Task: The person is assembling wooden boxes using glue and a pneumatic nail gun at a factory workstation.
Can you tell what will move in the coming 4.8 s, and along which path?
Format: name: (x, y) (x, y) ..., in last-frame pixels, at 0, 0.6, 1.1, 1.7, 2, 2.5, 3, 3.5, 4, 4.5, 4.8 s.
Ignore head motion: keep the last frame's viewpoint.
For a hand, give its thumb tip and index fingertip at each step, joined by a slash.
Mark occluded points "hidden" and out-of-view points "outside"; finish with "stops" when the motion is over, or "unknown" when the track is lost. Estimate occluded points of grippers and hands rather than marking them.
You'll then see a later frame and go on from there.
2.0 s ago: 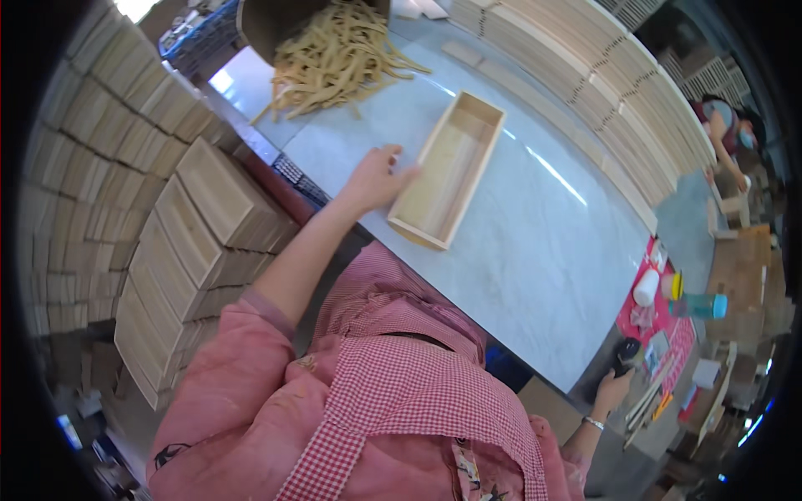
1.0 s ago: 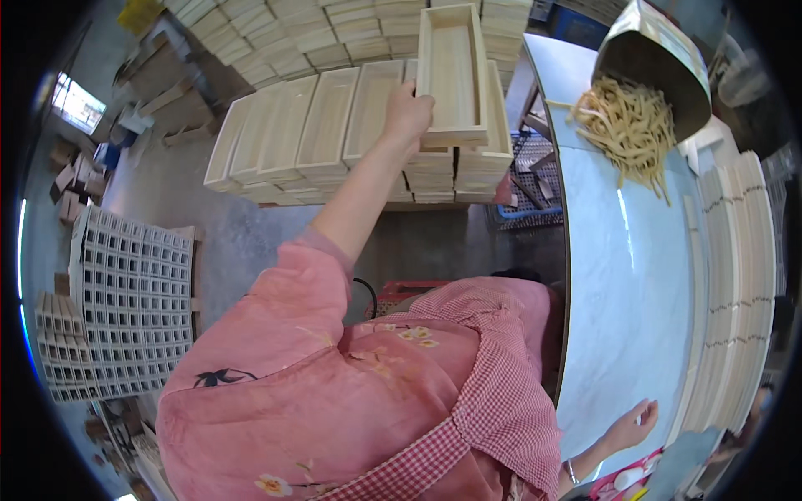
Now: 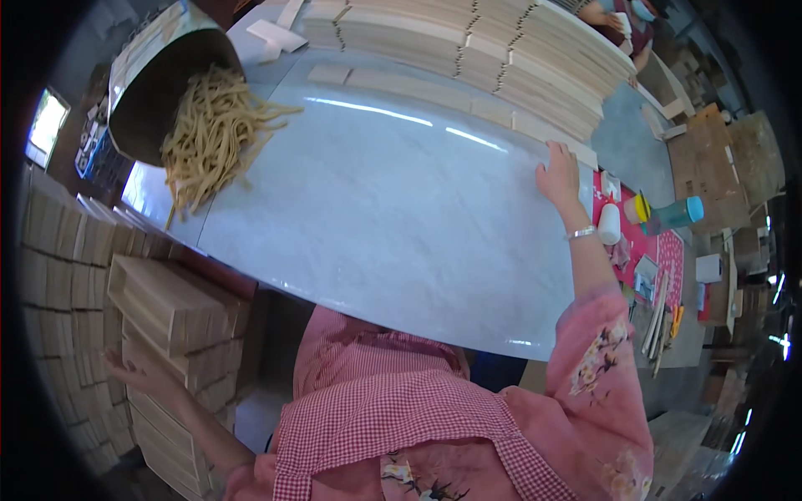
folding wooden box frame: (451, 99) (462, 110) (466, 168) (440, 184) (426, 215) (429, 215) (426, 217) (431, 218) (426, 222) (410, 221) (385, 226)
left hand: (131, 341)/(120, 344) (313, 119)/(320, 78) (310, 160)/(309, 155) (314, 204)/(328, 185) (350, 206)/(356, 196) (364, 206)/(361, 186) (359, 255)/(348, 186) (360, 256)/(364, 193) (365, 255)/(372, 203) (373, 259)/(383, 213) (372, 260)/(384, 209)
right hand: (542, 165)/(546, 144) (584, 172)/(585, 158) (563, 225)/(569, 216) (528, 261)/(517, 246) (451, 253)/(458, 242) (444, 245)/(458, 237) (427, 252)/(443, 237) (355, 246)/(385, 241) (370, 259)/(362, 253) (346, 232)/(334, 225) (282, 144)/(277, 140)

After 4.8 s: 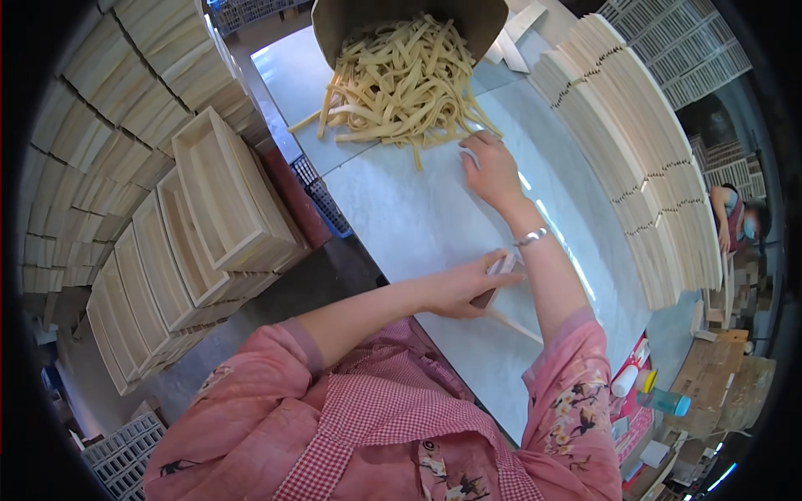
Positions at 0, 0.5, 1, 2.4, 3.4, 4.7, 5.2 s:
folding wooden box frame: (520, 298) (527, 304) (535, 306) (536, 302) (542, 316) (548, 323) (538, 315)
tan rubber band: (454, 135) (495, 147) (497, 263) (521, 326) (537, 347) (545, 355) (524, 340)
left hand: (479, 308)/(520, 279) (475, 307)/(520, 276) (476, 301)/(507, 238) (463, 295)/(496, 239) (482, 270)/(484, 267) (476, 295)/(495, 269) (492, 314)/(498, 310)
right hand: (471, 154)/(467, 145) (535, 152)/(537, 155) (516, 241)/(515, 245) (582, 345)/(603, 323) (476, 291)/(499, 294) (501, 317)/(517, 302) (603, 388)/(613, 380)

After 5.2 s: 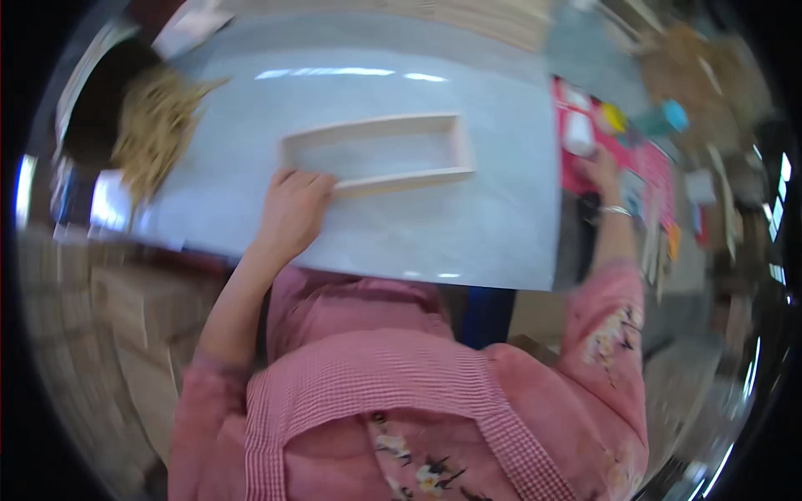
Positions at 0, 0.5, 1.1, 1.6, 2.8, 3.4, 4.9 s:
folding wooden box frame: (376, 154) (213, 129) (236, 91) (374, 175) (377, 171) (382, 174) (385, 169)
tan rubber band: (388, 185) (234, 128) (256, 110) (386, 212) hidden (379, 213) (325, 198)
pink rag: (589, 167) (406, 165) (440, 212) (624, 158) (603, 150) stops
white glue bottle with red nozzle: (578, 133) (578, 133) (578, 133) (578, 133) (578, 133) (578, 133) (623, 115)
left hand: (326, 194)/(329, 185) (211, 183)/(208, 167) (219, 199)/(216, 186) (313, 214)/(323, 203) (269, 176)/(282, 172) (263, 145)/(289, 157) (377, 231)/(381, 200)
right hand: (583, 167)/(587, 152) (419, 186)/(399, 167) (446, 236)/(438, 223) (623, 154)/(631, 144) (499, 183)/(490, 178) (515, 142)/(483, 173) (616, 128)/(631, 130)

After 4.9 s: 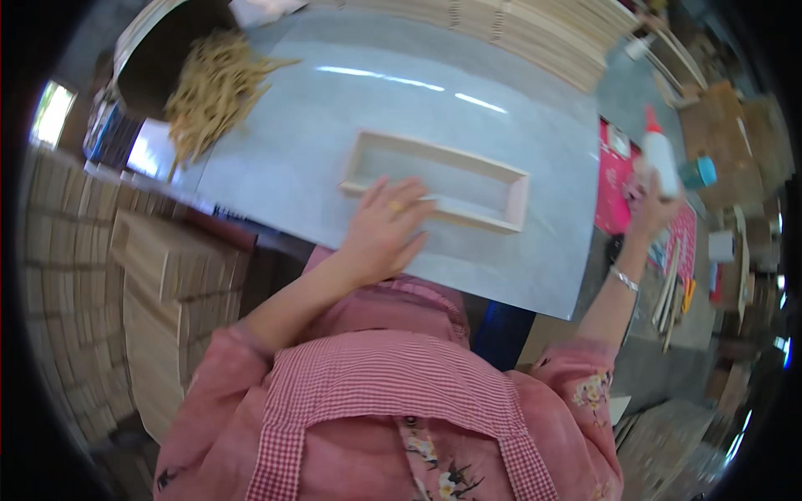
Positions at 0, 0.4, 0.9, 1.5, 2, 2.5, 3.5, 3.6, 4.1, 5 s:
white glue bottle with red nozzle: (659, 163) (517, 178) (433, 174) (429, 156) (445, 137) (517, 166) (587, 229) (586, 233) (538, 233) (488, 214)
left hand: (422, 234)/(433, 205) (443, 251)/(447, 222) (445, 252)/(439, 228) (446, 253)/(437, 233) (444, 253)/(436, 234) (441, 252)/(433, 236) (436, 250)/(426, 235) (436, 250)/(426, 235) (436, 249)/(433, 229) (439, 249)/(432, 230)
right hand: (652, 174)/(664, 178) (530, 182)/(541, 161) (434, 175)/(455, 145) (425, 158)/(451, 126) (441, 136)/(469, 112) (516, 165)/(544, 149) (591, 228)/(612, 219) (591, 232)/(612, 222) (541, 235)/(562, 220) (492, 212)/(520, 191)

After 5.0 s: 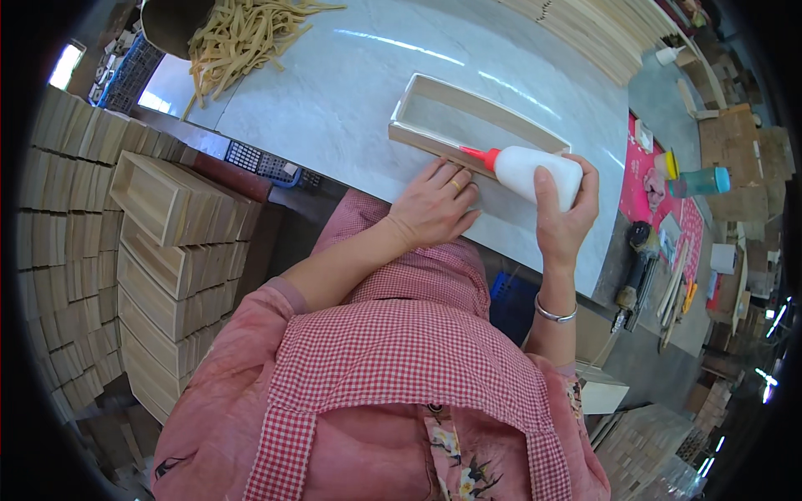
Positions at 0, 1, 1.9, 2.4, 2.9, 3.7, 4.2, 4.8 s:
white glue bottle with red nozzle: (535, 175) (614, 230) (645, 177) stops
thin wooden panel: hidden hidden (615, 395) (605, 397) (649, 388) (508, 151) (505, 134) (490, 117)
left hand: (476, 209)/(471, 189) (471, 206)/(472, 183) (447, 200)/(455, 176) (446, 204)/(455, 178) (458, 204)/(468, 177) (407, 139)/(422, 133) (389, 85)/(402, 72) (404, 90)/(413, 90)
right hand: (541, 174)/(567, 157) (622, 229)/(638, 223) (662, 207)/(663, 220) (592, 380)/(581, 403) (638, 382)/(637, 405) (545, 206)/(541, 184) (586, 186)/(598, 160) (555, 187)/(570, 122)

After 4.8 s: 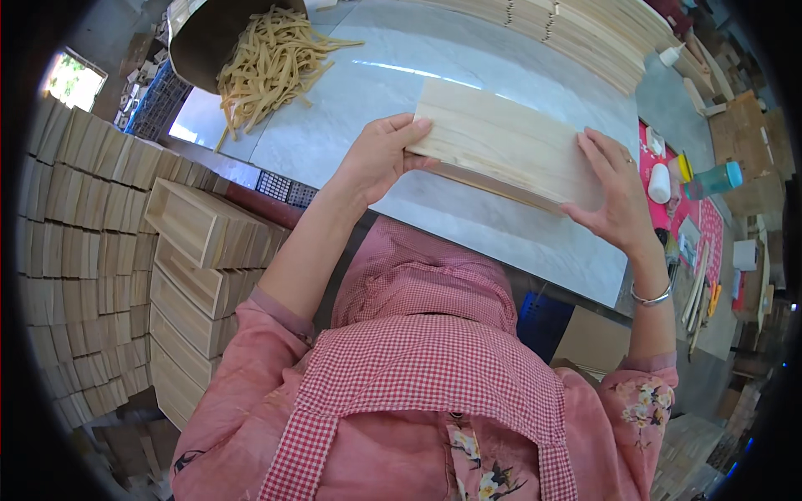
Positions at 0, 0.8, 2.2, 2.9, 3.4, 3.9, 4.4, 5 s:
thin wooden panel: (504, 143) (500, 152) (502, 157) (508, 166) (530, 176) (500, 170) (501, 168) (507, 175)
left hand: (425, 123)/(434, 122) (415, 162)/(412, 152) (404, 157)/(403, 147) (387, 168)/(386, 160) (490, 204)/(492, 172) (534, 219)/(543, 191) stops
right hand: (570, 203)/(579, 139) (564, 198)/(564, 147) (588, 222)/(588, 217) (572, 219)/(574, 224) (585, 204)/(587, 202) (567, 182)/(571, 182) (565, 184)/(569, 181) (586, 221)/(588, 212)

